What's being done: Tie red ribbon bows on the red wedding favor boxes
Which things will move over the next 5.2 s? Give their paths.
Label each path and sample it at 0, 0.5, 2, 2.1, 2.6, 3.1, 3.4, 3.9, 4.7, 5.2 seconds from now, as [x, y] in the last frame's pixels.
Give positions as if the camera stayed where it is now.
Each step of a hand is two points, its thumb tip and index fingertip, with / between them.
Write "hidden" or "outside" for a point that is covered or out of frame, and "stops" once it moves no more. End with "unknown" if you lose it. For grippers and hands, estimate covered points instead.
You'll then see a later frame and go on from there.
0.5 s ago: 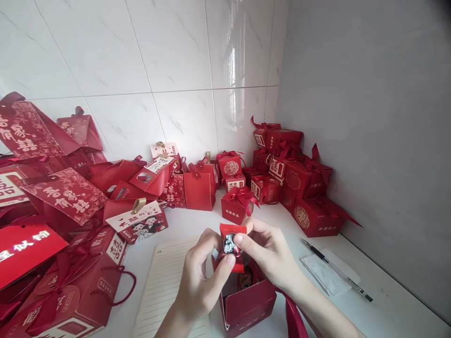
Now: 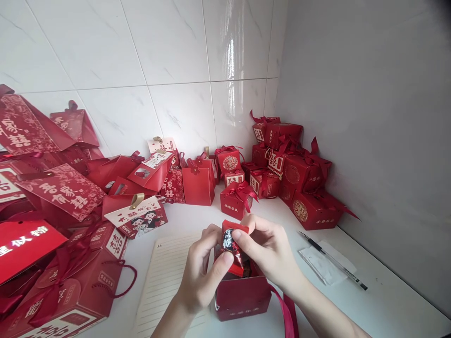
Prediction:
red wrapped candy: [233, 247] [227, 244] [239, 248] [240, 243] [238, 235] [279, 232] [237, 239] [247, 256] [241, 255] [223, 270]
left hand: [230, 248]/[237, 248] [237, 252]/[240, 259] [226, 258]/[227, 260] [231, 255]/[229, 249] [220, 238]/[223, 246] [226, 238]/[234, 220] [218, 237]/[231, 223] [213, 243]/[231, 230] [213, 248]/[231, 230] [211, 238]/[225, 223]
right hand: [233, 230]/[248, 246] [234, 229]/[249, 247] [253, 241]/[248, 237] [249, 223]/[256, 237] [245, 215]/[255, 232] [261, 217]/[266, 229] [241, 219]/[261, 239] [244, 224]/[267, 242] [239, 224]/[261, 243] [244, 220]/[243, 235]

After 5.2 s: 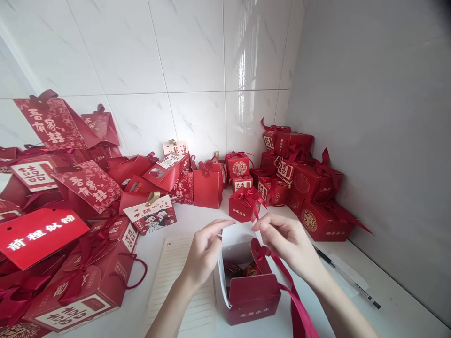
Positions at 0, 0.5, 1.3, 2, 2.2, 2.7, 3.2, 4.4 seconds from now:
red favor box with rounded flaps: [249, 284] [251, 286] [252, 286] [252, 285] [253, 283] [256, 285] [262, 283] [257, 265]
red satin ribbon: [295, 304] [295, 304] [295, 304] [295, 304] [295, 304] [295, 304] [295, 304] [256, 240]
left hand: [223, 238]/[236, 225] [234, 232]/[236, 240] [236, 236]/[233, 248] [222, 249]/[224, 250] [223, 252]/[229, 237] [227, 256]/[240, 230] [253, 278]/[254, 277] [237, 230]/[237, 236]
right hand: [257, 223]/[254, 238] [248, 253]/[245, 246] [268, 302]/[266, 291] [270, 282]/[270, 273] [268, 279]/[272, 268] [265, 274]/[271, 262] [268, 251]/[258, 233] [258, 218]/[256, 218]

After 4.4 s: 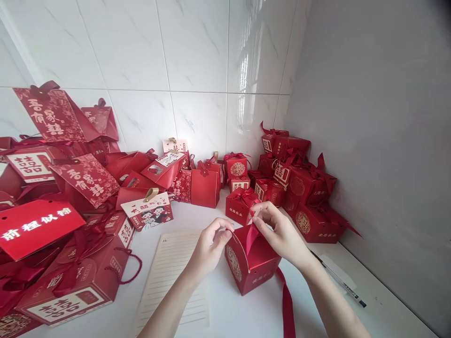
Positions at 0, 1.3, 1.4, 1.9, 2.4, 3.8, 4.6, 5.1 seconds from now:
red favor box with rounded flaps: [252, 261] [245, 267] [246, 266] [246, 268] [249, 269] [247, 269] [241, 268] [241, 268]
red satin ribbon: [252, 237] [253, 243] [249, 242] [243, 243] [225, 236] [219, 234] [229, 242] [231, 241]
left hand: [233, 228]/[233, 234] [228, 225]/[229, 230] [228, 225]/[230, 230] [222, 223]/[220, 231] [198, 217]/[191, 227] [163, 215]/[163, 212] [183, 218]/[180, 213] [162, 209]/[169, 206]
right hand: [254, 217]/[252, 217] [241, 226]/[246, 225] [240, 226]/[244, 226] [235, 228]/[241, 232] [250, 212]/[249, 224] [257, 230]/[266, 236] [271, 215]/[268, 220] unknown

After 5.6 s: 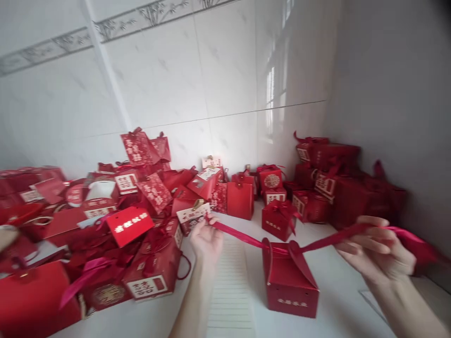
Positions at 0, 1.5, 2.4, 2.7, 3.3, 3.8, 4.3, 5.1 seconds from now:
red favor box with rounded flaps: [290, 282] [290, 282] [290, 282] [290, 282] [297, 271] [312, 276] [284, 265] [313, 272]
red satin ribbon: [271, 247] [276, 247] [278, 182] [293, 184] [313, 208] [323, 201] [301, 203] [292, 227]
left hand: [207, 217]/[206, 214] [211, 216]/[205, 201] [268, 174]/[264, 177] [292, 179]/[280, 183] [315, 189]/[322, 194] [328, 211]/[330, 183] [299, 184]/[277, 188] [277, 176]/[276, 175]

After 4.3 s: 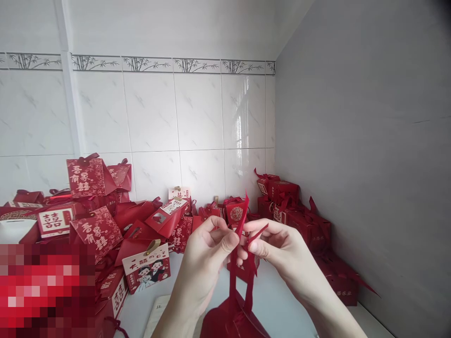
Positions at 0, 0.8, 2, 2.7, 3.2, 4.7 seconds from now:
red favor box with rounded flaps: [233, 322] [259, 324] [237, 328] [236, 332] [237, 334] outside
red satin ribbon: [243, 247] [238, 273] [242, 252] [231, 256] [235, 254] [245, 301]
left hand: [241, 229]/[227, 231] [228, 219]/[228, 218] [249, 237]/[255, 241] [228, 219]/[233, 241] [238, 228]/[241, 253] [176, 292]/[180, 312]
right hand: [246, 241]/[244, 234] [270, 216]/[273, 224] [240, 238]/[247, 242] [242, 272]/[237, 274] [242, 263]/[245, 261] [313, 264]/[311, 242]

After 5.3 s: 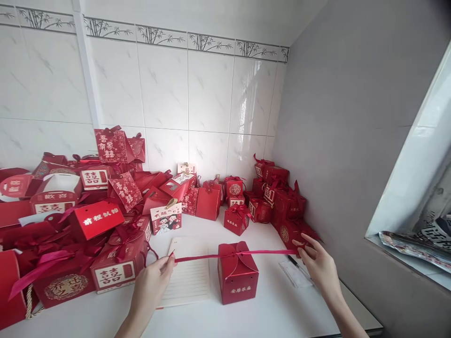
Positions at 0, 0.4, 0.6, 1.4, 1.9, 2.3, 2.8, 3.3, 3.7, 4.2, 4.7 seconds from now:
red favor box with rounded flaps: [238, 274] [238, 274] [238, 274] [238, 273] [243, 272] [244, 275] [245, 275] [245, 276] [245, 280] [246, 282] [242, 267]
red satin ribbon: [238, 253] [238, 253] [238, 255] [239, 258] [242, 260] [241, 263] [244, 265] [243, 267] [243, 272] [244, 275] [242, 259]
left hand: [173, 257]/[175, 267] [204, 250]/[203, 255] [229, 259]/[218, 267] [223, 261]/[213, 275] [221, 266]/[216, 274] [216, 266]/[212, 278] [226, 272]/[218, 284] [224, 276]/[203, 286] [226, 278]/[222, 297] [226, 278]/[226, 297] [223, 261]/[215, 290]
right hand: [300, 246]/[300, 235] [265, 246]/[264, 252] [248, 252]/[254, 265] [258, 265]/[261, 280] [259, 257]/[264, 277] [261, 268]/[267, 287] [262, 272]/[270, 284] [263, 272]/[271, 285] [261, 275]/[267, 287] [259, 275]/[264, 290] [273, 266]/[262, 267]

